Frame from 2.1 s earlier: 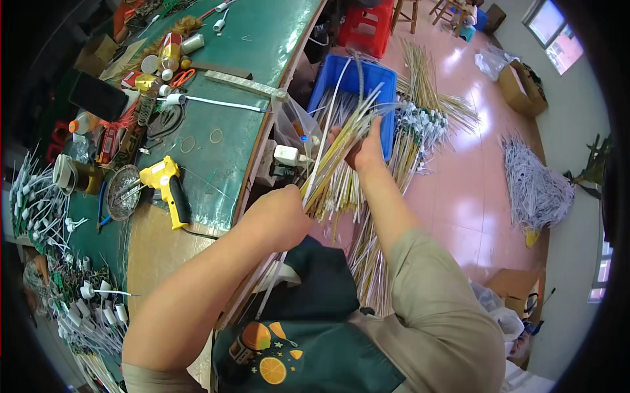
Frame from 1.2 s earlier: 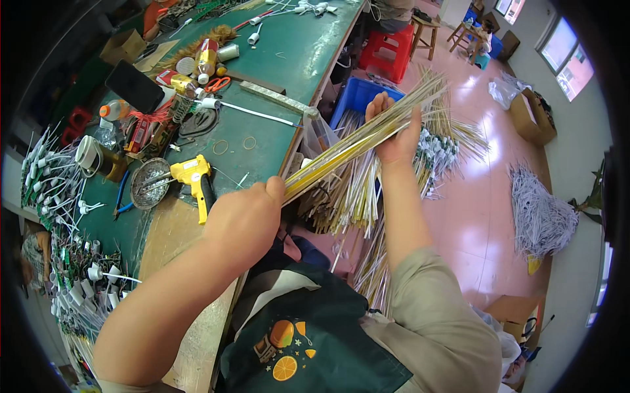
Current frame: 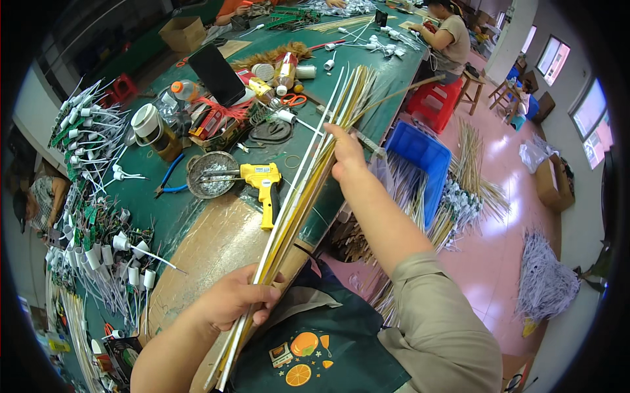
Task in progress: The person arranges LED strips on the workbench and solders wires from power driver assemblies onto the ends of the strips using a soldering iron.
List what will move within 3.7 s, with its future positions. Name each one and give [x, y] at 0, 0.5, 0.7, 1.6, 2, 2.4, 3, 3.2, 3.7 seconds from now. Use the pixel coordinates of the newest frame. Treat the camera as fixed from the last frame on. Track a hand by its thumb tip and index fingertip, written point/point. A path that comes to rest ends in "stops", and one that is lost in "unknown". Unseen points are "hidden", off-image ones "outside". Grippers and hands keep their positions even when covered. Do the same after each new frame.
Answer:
bundle of white and yellow LED strips: [298, 201] [308, 223] [302, 221] [234, 187] [225, 174] [287, 178] [274, 197] [267, 209] [228, 245]
yellow soldering gun: [262, 179] [262, 179] [262, 179] [252, 171] [384, 195] [418, 144] [381, 111] [390, 111] [404, 116]
left hand: [276, 294]/[279, 280] [284, 345]/[294, 326] [271, 345]/[284, 322] [216, 284]/[227, 259] [198, 254]/[199, 242] [231, 277]/[228, 257] [231, 287]/[228, 260] [236, 289]/[229, 262] [228, 324]/[197, 296]
right hand: [327, 123]/[334, 123] [337, 136]/[341, 124] [329, 126]/[336, 120] [268, 201]/[276, 177] [391, 226]/[405, 210] [407, 168]/[405, 161] [369, 132]/[369, 131] [378, 132]/[378, 128] [392, 143]/[386, 133]

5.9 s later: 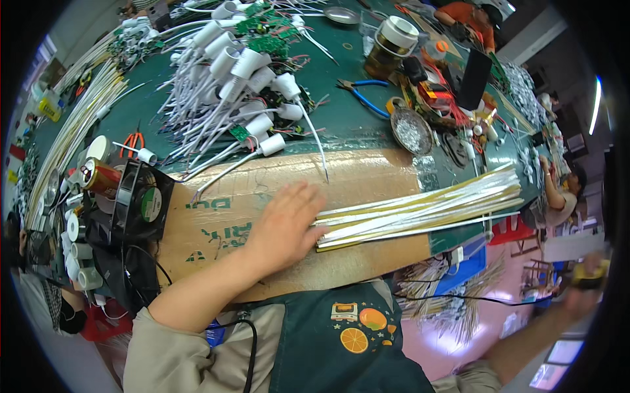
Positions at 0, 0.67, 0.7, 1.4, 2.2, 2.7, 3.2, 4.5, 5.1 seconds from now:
yellow soldering gun: [589, 275] [424, 235] [426, 233] [429, 234] [429, 234] [398, 264] [394, 272] [394, 275] [393, 279]
white driver assembly with cable: [286, 85] [285, 84] [284, 82] [317, 78] [245, 227] [233, 232] [235, 227] stops
left hand: [321, 228]/[322, 198] [323, 132]/[320, 115] [324, 128]/[320, 114] [258, 116]/[261, 106] [316, 220]/[320, 209] [290, 225]/[303, 213] [290, 229]/[302, 218] stops
right hand: [588, 273]/[592, 240] [401, 257]/[399, 225] [402, 257]/[400, 225] [406, 255]/[404, 224] [407, 255]/[403, 224] [378, 290]/[373, 276] [371, 300]/[375, 300] stops

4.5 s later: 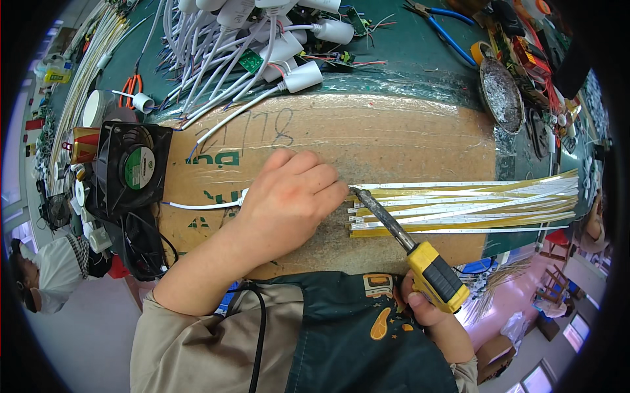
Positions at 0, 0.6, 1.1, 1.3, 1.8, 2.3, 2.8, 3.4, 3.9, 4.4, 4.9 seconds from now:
right hand: [399, 295]/[406, 296] [397, 297]/[404, 296] [409, 303]/[409, 289] [410, 305]/[410, 288] [404, 301]/[407, 300] [404, 299]/[406, 297] [403, 296]/[405, 293] [402, 297]/[405, 296] [399, 299]/[405, 299] [398, 297]/[406, 296] [410, 297]/[409, 291]

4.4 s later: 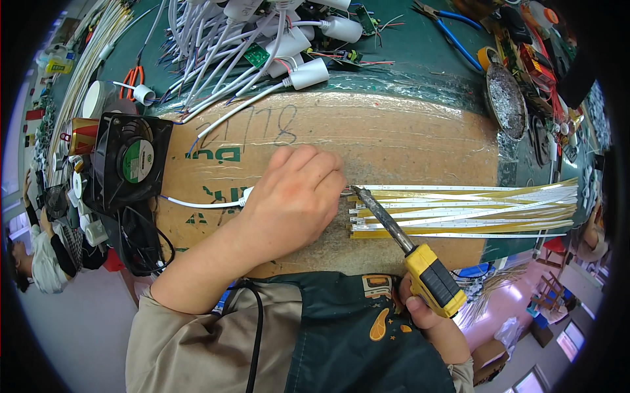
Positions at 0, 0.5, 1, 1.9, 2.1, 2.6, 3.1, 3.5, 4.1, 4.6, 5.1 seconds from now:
yellow soldering gun: [431, 278] [441, 278] [448, 279] [455, 267] [455, 267] [442, 270] [435, 267] [436, 267] [436, 269] [433, 265] [439, 265]
white driver assembly with cable: [245, 196] [246, 197] [246, 197] [246, 197] [246, 197] [220, 206] [218, 206] [223, 203] stops
right hand: [396, 299]/[403, 299] [408, 300]/[407, 294] [408, 298]/[409, 294] [426, 297]/[421, 248] [426, 298]/[420, 248] [415, 298]/[410, 292] [401, 291]/[401, 290] [401, 290]/[400, 290] [399, 293]/[399, 291] [401, 295]/[400, 267] [405, 292]/[404, 284]

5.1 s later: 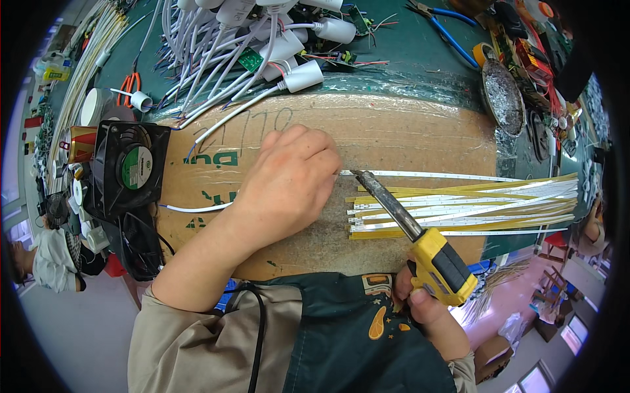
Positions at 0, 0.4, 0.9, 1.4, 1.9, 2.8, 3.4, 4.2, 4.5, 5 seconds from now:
bundle of white and yellow LED strips: [471, 208] [471, 208] [471, 208] [471, 208] [471, 208] [486, 202] [484, 200] [483, 198] [457, 207] [458, 208]
yellow soldering gun: [439, 263] [474, 251] [471, 247] [474, 246] [481, 247] [475, 242] [484, 243] stops
white driver assembly with cable: [220, 207] [220, 208] [217, 212] [213, 221] [234, 206] [269, 181] stops
single white LED strip: [465, 176] [467, 178] [483, 177] [493, 184] [493, 164] [501, 171] stops
left hand: [326, 179]/[331, 169] [326, 177]/[330, 170] [322, 176]/[323, 171] [321, 177]/[324, 168] [326, 139]/[333, 122] [345, 179]/[353, 171] [356, 220]/[367, 201] [352, 200]/[359, 185] [348, 188]/[356, 175] [357, 180]/[360, 173]
right hand: [405, 292]/[404, 284] [450, 283]/[439, 229] [442, 280]/[440, 223] [443, 280]/[442, 222] [451, 278]/[448, 222] [446, 273]/[444, 219] [455, 272]/[453, 220] stops

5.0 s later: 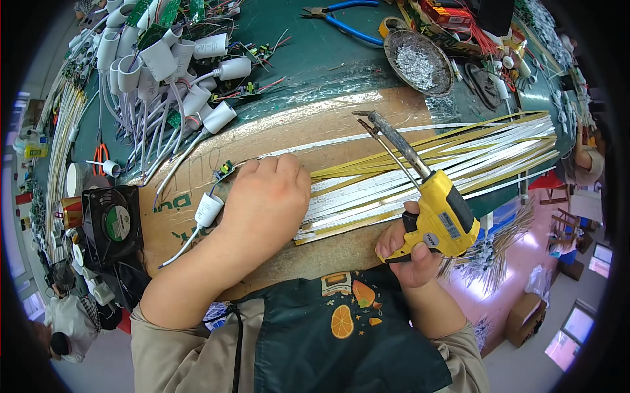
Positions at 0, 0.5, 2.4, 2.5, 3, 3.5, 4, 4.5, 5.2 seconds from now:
left hand: [290, 190]/[291, 183] [288, 195]/[285, 180] [294, 190]/[294, 194] [293, 189]/[294, 193] [291, 187]/[291, 166] [320, 249]/[324, 205] [280, 192]/[283, 177] [288, 191]/[284, 177] [298, 184]/[288, 170]

